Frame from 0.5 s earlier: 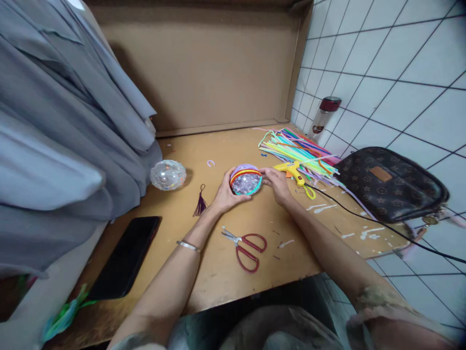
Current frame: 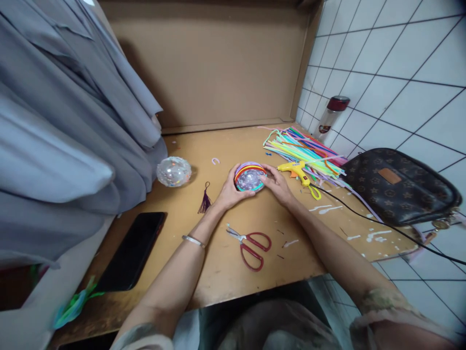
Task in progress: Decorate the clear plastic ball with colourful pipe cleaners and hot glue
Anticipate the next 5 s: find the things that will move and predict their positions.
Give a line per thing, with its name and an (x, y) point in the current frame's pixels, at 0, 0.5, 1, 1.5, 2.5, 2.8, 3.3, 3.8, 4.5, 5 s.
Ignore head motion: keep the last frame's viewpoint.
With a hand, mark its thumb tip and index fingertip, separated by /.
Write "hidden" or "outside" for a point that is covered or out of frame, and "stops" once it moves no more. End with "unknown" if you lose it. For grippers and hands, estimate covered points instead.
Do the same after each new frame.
right hand: (260, 177)/(258, 166) (263, 174)/(260, 166) (264, 173)/(260, 166) (264, 174)/(265, 159) (257, 181)/(259, 162) (258, 181)/(260, 161) (266, 171)/(261, 164) (265, 174)/(259, 162) (256, 189)/(258, 159) (256, 188)/(259, 158)

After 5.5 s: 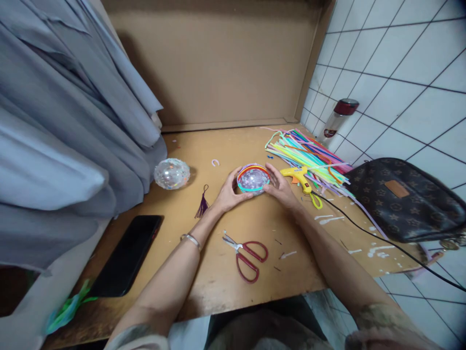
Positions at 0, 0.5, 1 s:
left hand: (253, 196)/(243, 167) (253, 195)/(241, 167) (236, 179)/(234, 165)
right hand: (262, 186)/(263, 162) (269, 178)/(266, 162) (283, 168)/(269, 164)

